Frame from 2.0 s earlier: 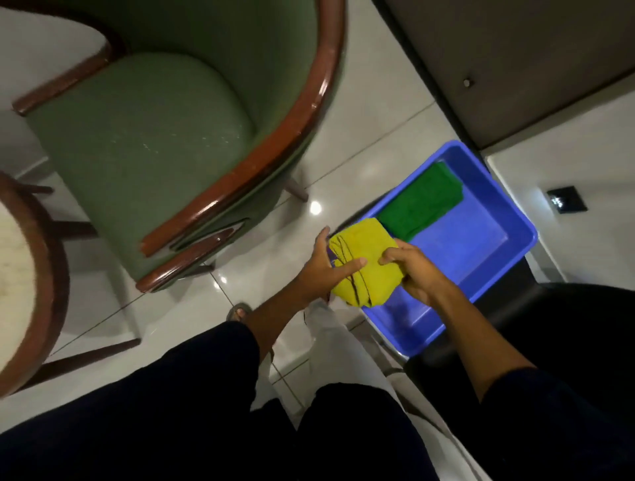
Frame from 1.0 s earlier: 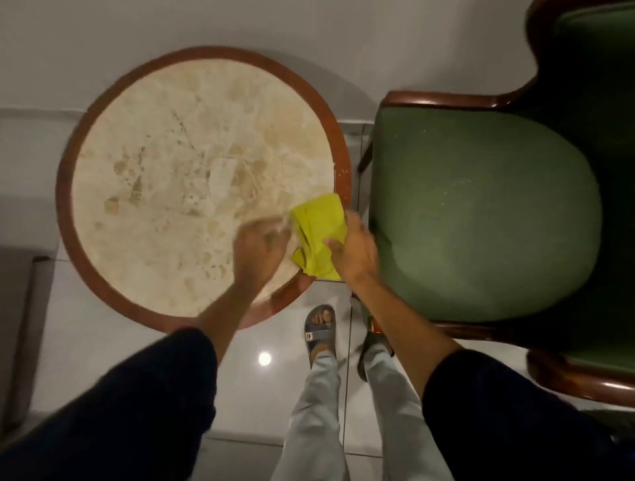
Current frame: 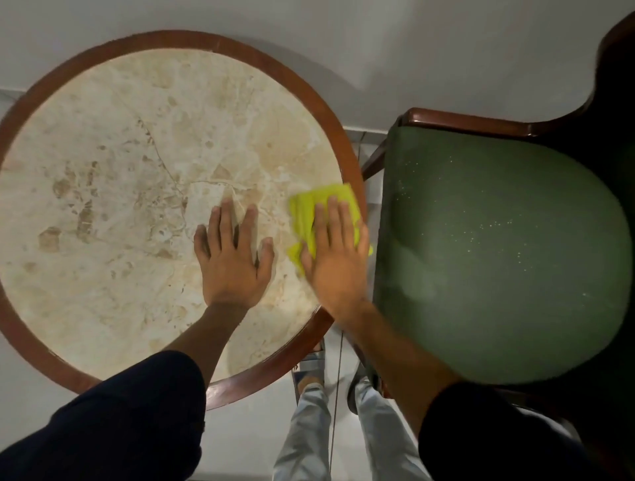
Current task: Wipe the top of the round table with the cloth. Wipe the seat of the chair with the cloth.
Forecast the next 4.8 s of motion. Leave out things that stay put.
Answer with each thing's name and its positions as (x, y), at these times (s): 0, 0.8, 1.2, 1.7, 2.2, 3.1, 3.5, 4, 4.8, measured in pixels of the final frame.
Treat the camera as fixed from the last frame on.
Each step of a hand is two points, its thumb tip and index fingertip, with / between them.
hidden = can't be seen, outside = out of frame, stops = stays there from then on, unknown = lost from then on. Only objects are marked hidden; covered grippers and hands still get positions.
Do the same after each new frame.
yellow cloth: (325, 223) (335, 224) (384, 154) (375, 183) (388, 218) (341, 156) (442, 176) (408, 184) (441, 237)
left hand: (263, 242)/(246, 209) (253, 216)/(240, 201) (247, 199)/(232, 179) (303, 193)/(289, 173) (326, 219)/(313, 204) (364, 228)/(353, 205) (362, 226)/(355, 203) (358, 213)/(352, 191) (428, 233)/(420, 244)
right hand: (303, 244)/(320, 210) (332, 249)/(329, 222) (365, 168)/(379, 151) (367, 196)/(361, 185) (389, 235)/(377, 220) (336, 171)/(331, 155) (431, 187)/(444, 177) (400, 198)/(405, 183) (453, 242)/(469, 241)

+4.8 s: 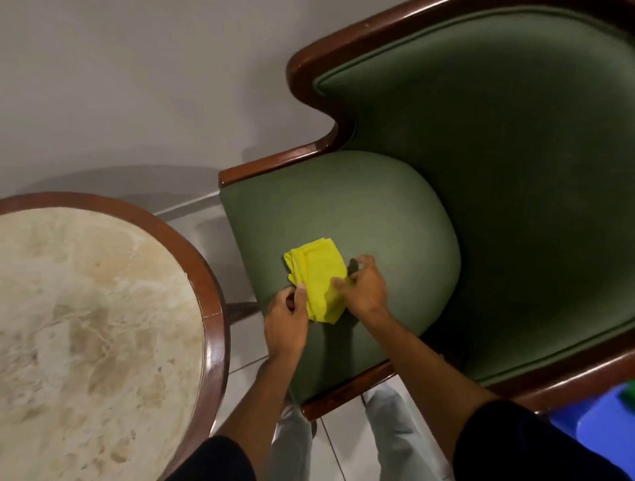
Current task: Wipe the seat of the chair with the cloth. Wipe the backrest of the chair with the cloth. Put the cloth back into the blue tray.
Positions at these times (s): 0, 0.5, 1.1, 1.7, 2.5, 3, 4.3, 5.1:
yellow cloth: (317, 279) (280, 282) (311, 288) (407, 249) outside (453, 180) (570, 257) (632, 289)
left hand: (300, 285)/(299, 295) (278, 270)/(268, 270) (314, 293)/(300, 274) (421, 261)/(405, 249) outside (468, 189)/(440, 171) (593, 274)/(576, 233) outside/(615, 249)
right hand: (332, 280)/(349, 268) (294, 274)/(301, 268) (377, 272)/(382, 247) (622, 270)/(609, 233) outside outside (602, 301)/(589, 286) (633, 301)/(626, 300)

